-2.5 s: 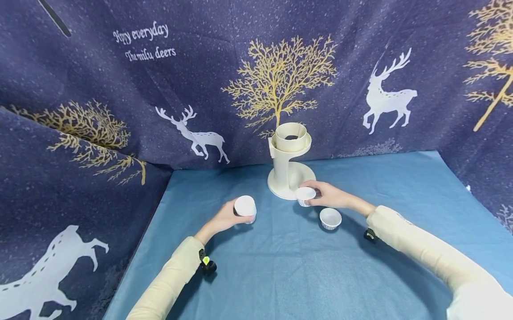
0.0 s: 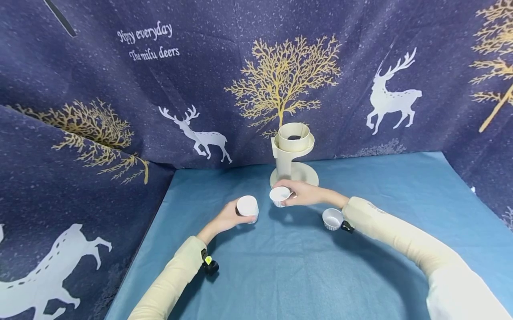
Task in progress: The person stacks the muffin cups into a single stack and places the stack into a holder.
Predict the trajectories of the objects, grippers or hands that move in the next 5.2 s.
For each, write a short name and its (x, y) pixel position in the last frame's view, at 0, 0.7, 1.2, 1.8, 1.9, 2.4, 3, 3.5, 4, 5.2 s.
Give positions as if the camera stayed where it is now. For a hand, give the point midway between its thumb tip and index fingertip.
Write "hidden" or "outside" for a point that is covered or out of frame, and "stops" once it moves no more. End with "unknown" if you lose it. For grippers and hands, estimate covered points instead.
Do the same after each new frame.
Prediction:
white paper muffin cup: (280, 196) (270, 197) (262, 195) (252, 196) (251, 196) (245, 201) (247, 205) stops
right hand: (276, 197) (266, 197) (258, 195) (248, 196) (247, 197) (241, 201) (242, 204) (243, 204) (249, 200) (279, 192)

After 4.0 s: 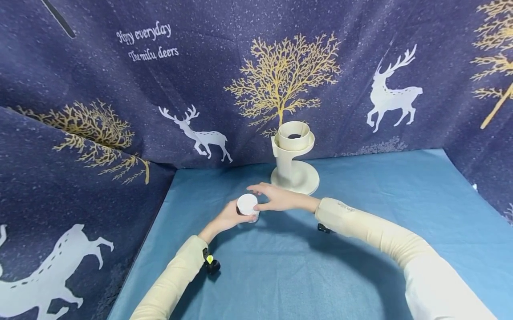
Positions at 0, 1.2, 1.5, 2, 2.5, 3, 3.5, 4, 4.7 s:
right hand: (249, 199) (279, 191) (289, 190) (299, 194) (308, 203) (318, 210) (325, 219) (329, 220) (321, 216)

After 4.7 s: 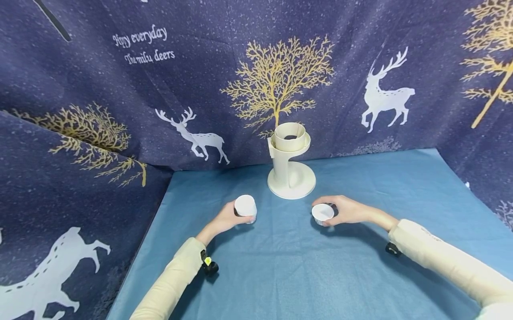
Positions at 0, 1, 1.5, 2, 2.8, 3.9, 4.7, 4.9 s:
white paper muffin cup: (323, 214) (310, 211) (300, 209) (294, 206) (285, 201) (271, 198) (262, 194) (258, 193)
right hand: (317, 216) (304, 212) (295, 211) (290, 206) (280, 202) (266, 199) (255, 195) (253, 193)

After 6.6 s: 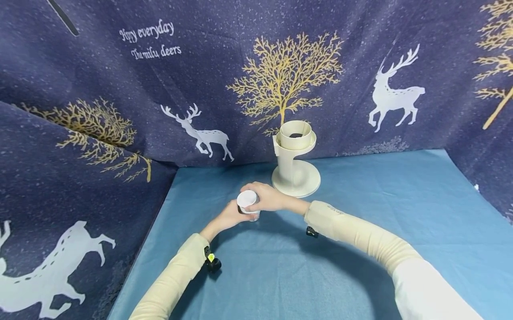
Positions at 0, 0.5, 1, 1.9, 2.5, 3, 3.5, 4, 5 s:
white paper muffin cup: (247, 200) (248, 202) (248, 203) (249, 203) (249, 203) (250, 202) (256, 200) (263, 199) (280, 196)
stack of white muffin cups: (249, 212) (250, 210) (249, 210) (250, 208) (251, 207) (252, 206) (257, 205) (265, 204) (282, 200)
left hand: (253, 210) (254, 210) (254, 208) (252, 205) (251, 202) (252, 203) (259, 202) (266, 200) (282, 197)
right hand: (242, 201) (244, 204) (244, 203) (252, 195) (251, 209) (250, 208) (256, 207) (264, 207) (280, 204)

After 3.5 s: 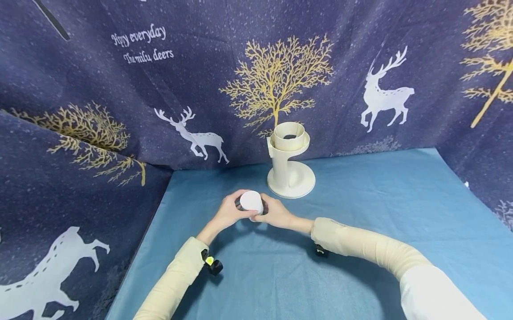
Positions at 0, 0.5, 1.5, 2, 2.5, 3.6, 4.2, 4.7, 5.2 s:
white paper muffin cup: (251, 202) (258, 200) (275, 197) (284, 194) (287, 185) (287, 169) (286, 158) (287, 147) (286, 136)
stack of white muffin cups: (252, 206) (260, 205) (277, 201) (285, 199) (287, 190) (288, 176) (288, 166) (289, 156) (288, 145)
left hand: (254, 203) (261, 201) (277, 198) (286, 195) (289, 186) (287, 169) (285, 158) (284, 148) (283, 136)
right hand: (251, 209) (259, 209) (275, 205) (283, 202) (287, 194) (288, 179) (291, 168) (291, 155) (291, 144)

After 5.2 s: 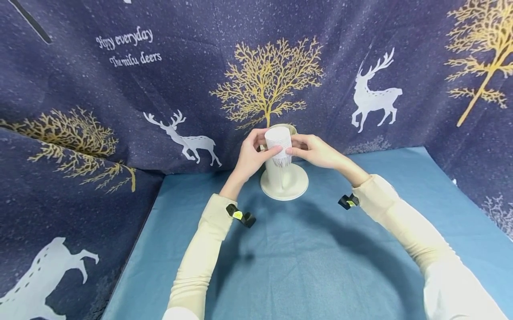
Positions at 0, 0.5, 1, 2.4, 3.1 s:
white paper muffin cup: (278, 138) (277, 129) (275, 123) (278, 115) (279, 123)
stack of white muffin cups: (280, 147) (278, 139) (277, 133) (279, 124) (280, 130)
left hand: (274, 138) (273, 128) (271, 121) (274, 115) (276, 122)
right hand: (283, 146) (283, 136) (283, 129) (284, 120) (286, 130)

